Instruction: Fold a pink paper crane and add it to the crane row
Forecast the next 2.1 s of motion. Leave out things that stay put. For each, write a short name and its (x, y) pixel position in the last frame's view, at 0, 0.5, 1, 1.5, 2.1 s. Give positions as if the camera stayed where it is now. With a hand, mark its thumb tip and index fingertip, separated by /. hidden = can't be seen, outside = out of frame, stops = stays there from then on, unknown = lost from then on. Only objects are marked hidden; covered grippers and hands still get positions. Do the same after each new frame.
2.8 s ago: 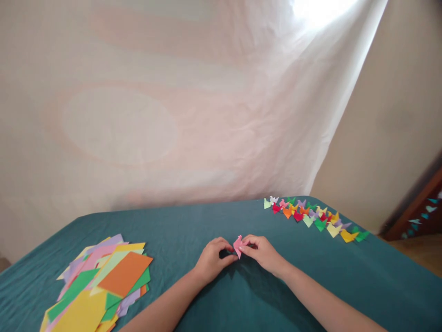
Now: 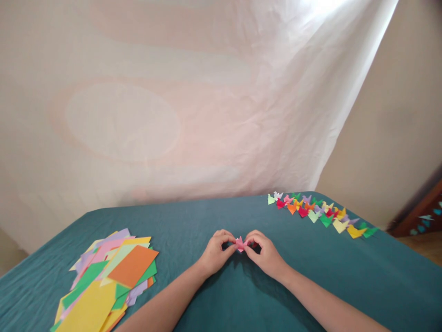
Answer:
left hand: (239, 246)/(240, 246) (238, 251)/(241, 252) (238, 250)/(240, 252) (230, 252)/(241, 246) (228, 250)/(238, 245)

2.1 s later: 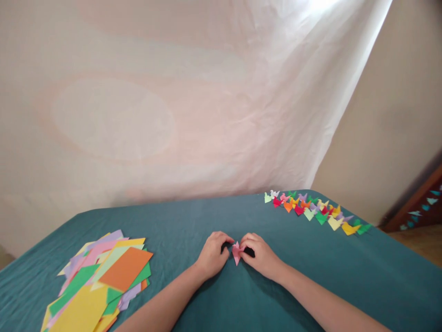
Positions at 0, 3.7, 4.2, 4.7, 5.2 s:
pink paper crane: (237, 253) (371, 241) stops
left hand: (224, 250)/(235, 245) (226, 250)/(236, 249) (205, 260)/(214, 245) (115, 241)/(117, 234) (105, 243)/(101, 243)

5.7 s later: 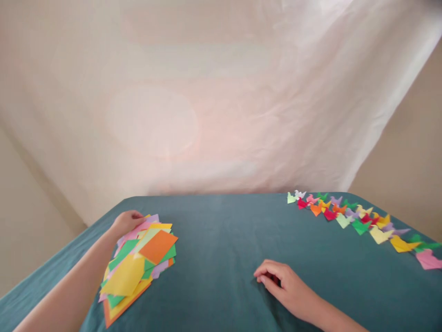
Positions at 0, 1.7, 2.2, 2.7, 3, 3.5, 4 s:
turquoise paper square: hidden hidden hidden hidden hidden (139, 209) (181, 208)
left hand: (147, 219)/(142, 220) (137, 224)/(133, 224) (142, 217)/(139, 220) (147, 211)/(141, 217) (144, 217)/(142, 219) (131, 202)/(130, 204) (172, 195)/(172, 197)

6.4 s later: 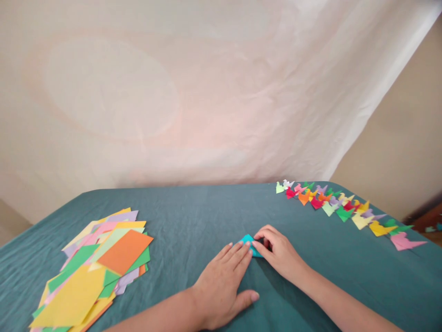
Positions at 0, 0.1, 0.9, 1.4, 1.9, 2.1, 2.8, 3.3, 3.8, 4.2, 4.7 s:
turquoise paper square: (249, 245) (249, 245) (246, 246) (247, 246) (246, 246) (246, 246) (249, 247) (245, 243) (238, 237) (235, 238) (234, 238)
right hand: (257, 242)/(255, 242) (257, 243)/(254, 243) (255, 248)/(248, 246) (255, 246)/(248, 246) (255, 248)/(248, 246) (256, 249)/(248, 249) (266, 262)/(256, 255) (262, 253)/(251, 252) (255, 248)/(244, 247) (251, 246)/(239, 246) (245, 240)/(237, 242)

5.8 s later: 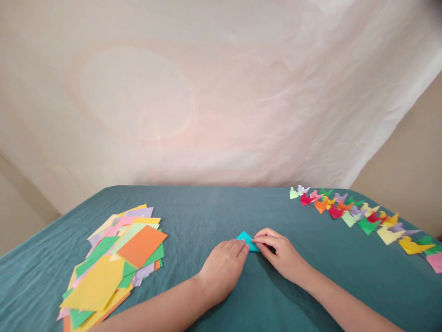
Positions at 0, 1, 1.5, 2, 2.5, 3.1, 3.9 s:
right hand: (258, 244)/(250, 245) (268, 245)/(256, 241) (268, 246)/(254, 243) (268, 246)/(256, 245) (268, 246)/(255, 244) (268, 247)/(254, 244) (260, 251)/(252, 246)

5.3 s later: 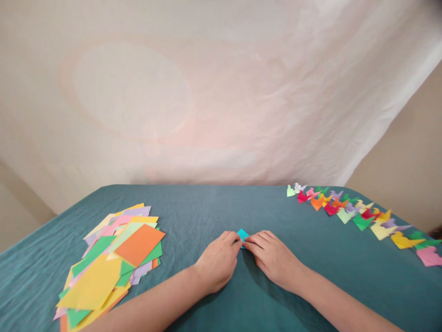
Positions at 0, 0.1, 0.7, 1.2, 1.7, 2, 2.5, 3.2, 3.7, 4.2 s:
left hand: (236, 254)/(244, 252) (236, 255)/(244, 252) (236, 256)/(244, 252) (236, 256)/(244, 251) (235, 257)/(244, 250) (235, 256)/(244, 250) (234, 256)/(244, 249) (236, 258)/(245, 251) (225, 259)/(226, 261) (233, 252)/(233, 238)
right hand: (257, 254)/(242, 248) (257, 254)/(242, 248) (259, 256)/(243, 252) (261, 253)/(253, 256) (267, 253)/(263, 258) (272, 250)/(264, 258) (261, 251)/(245, 246) (258, 254)/(245, 247) (260, 253)/(246, 248) (256, 253)/(246, 244)

